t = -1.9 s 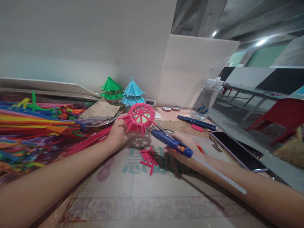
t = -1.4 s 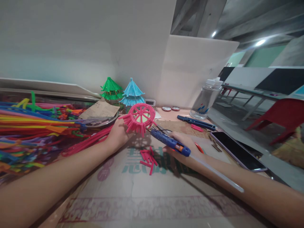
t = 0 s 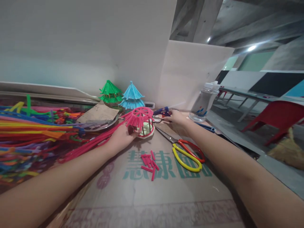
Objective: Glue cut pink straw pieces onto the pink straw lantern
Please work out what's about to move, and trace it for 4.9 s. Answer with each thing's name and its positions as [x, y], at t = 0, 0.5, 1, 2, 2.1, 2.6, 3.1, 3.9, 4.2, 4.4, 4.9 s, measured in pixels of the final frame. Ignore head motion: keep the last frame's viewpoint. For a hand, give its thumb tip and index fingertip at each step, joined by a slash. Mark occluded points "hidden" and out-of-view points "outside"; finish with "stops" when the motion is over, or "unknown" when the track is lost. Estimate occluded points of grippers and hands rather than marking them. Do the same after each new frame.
short pink straw piece: hidden hidden [158, 150] [156, 145] [156, 144] [152, 139] [152, 139] [152, 139] [152, 139] [154, 142] [155, 147]
left hand: [141, 129]/[140, 127] [142, 130]/[141, 127] [143, 132]/[142, 128] [153, 145]/[150, 150] [151, 143]/[148, 149] [148, 138]/[148, 143] [148, 139]/[148, 143] [149, 138]/[147, 145] [149, 139]/[147, 145] [152, 142]/[149, 147] [153, 146]/[150, 150]
right hand: [164, 118]/[165, 116] [156, 151]/[151, 156] [159, 147]/[157, 150] [158, 144]/[160, 146] [159, 141]/[162, 144] [159, 138]/[163, 142] [159, 138]/[162, 147] [164, 144]/[168, 153] [188, 177]/[176, 175] [159, 150]/[156, 151] [158, 148]/[154, 148]

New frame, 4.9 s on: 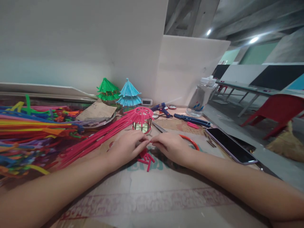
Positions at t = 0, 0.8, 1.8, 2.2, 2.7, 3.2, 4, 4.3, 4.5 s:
pink straw lantern: [141, 120] [140, 120] [143, 123] [145, 125] stops
short pink straw piece: [150, 141] [153, 135] [155, 131] [154, 134] [153, 134] [152, 135] hidden hidden hidden
left hand: [148, 140]/[146, 144] [135, 128]/[130, 124] unknown
right hand: [153, 142]/[149, 142] [155, 139]/[155, 142] [156, 136]/[158, 141] [154, 140]/[156, 145] [153, 140]/[155, 145] [152, 142]/[155, 146] [153, 140]/[149, 127] [153, 139]/[149, 129] [153, 139]/[149, 131]

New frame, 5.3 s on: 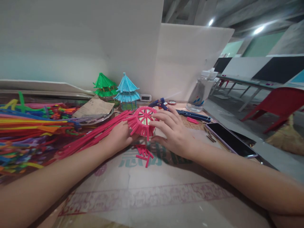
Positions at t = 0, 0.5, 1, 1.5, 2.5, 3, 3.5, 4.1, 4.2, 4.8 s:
left hand: [140, 132]/[142, 128] [140, 132]/[143, 127] [139, 132]/[141, 129] [140, 133]/[144, 127] [137, 128]/[136, 125] [134, 127]/[134, 128] [134, 127]/[135, 129] [141, 128]/[138, 127] [140, 128]/[138, 126] [146, 129]/[146, 125]
right hand: [151, 137]/[148, 125] [150, 136]/[147, 127] [148, 140]/[147, 127] [151, 136]/[147, 127] [150, 140]/[148, 138] [151, 139]/[149, 140] stops

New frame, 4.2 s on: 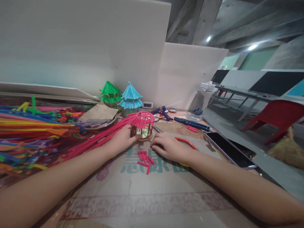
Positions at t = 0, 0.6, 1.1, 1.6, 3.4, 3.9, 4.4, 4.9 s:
blue hot glue gun: [161, 111] [161, 111] [161, 111] [161, 111] [175, 134] [171, 136] stops
left hand: [142, 134]/[140, 133] [148, 136]/[148, 132] [143, 134]/[141, 132] [146, 134]/[146, 127] unknown
right hand: [152, 146]/[151, 149] [152, 147]/[150, 148] [152, 146]/[150, 148] [166, 126]/[167, 127] [168, 139]/[168, 140] [165, 142]/[172, 144] [164, 142]/[170, 144] [164, 142]/[169, 143]

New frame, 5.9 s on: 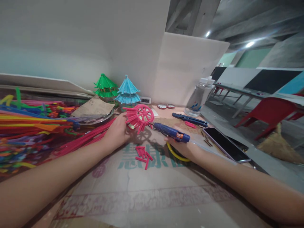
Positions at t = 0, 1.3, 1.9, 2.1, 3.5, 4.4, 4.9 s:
right hand: [162, 138]/[171, 139] [162, 138]/[171, 139] [163, 138]/[172, 139] [164, 137]/[171, 139] [164, 140]/[165, 134] stops

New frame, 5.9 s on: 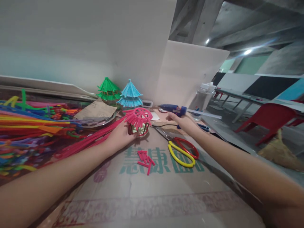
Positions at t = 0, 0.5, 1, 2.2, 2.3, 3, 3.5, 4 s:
pink straw lantern: [139, 121] [138, 121] [139, 121] [145, 126] stops
blue hot glue gun: [172, 110] [160, 111] [163, 112] stops
left hand: [144, 131]/[143, 124] [143, 131]/[143, 125] [143, 131]/[141, 127] [142, 134]/[143, 131] [142, 135]/[144, 131] [140, 138]/[140, 136] [140, 139]/[140, 136] [137, 134]/[141, 132]
right hand: [168, 112]/[168, 119] [160, 115]/[161, 115] [157, 145]/[158, 147] [164, 133]/[164, 137] [165, 133]/[165, 138] [162, 137]/[166, 145] [162, 137]/[167, 145] [159, 142]/[158, 133]

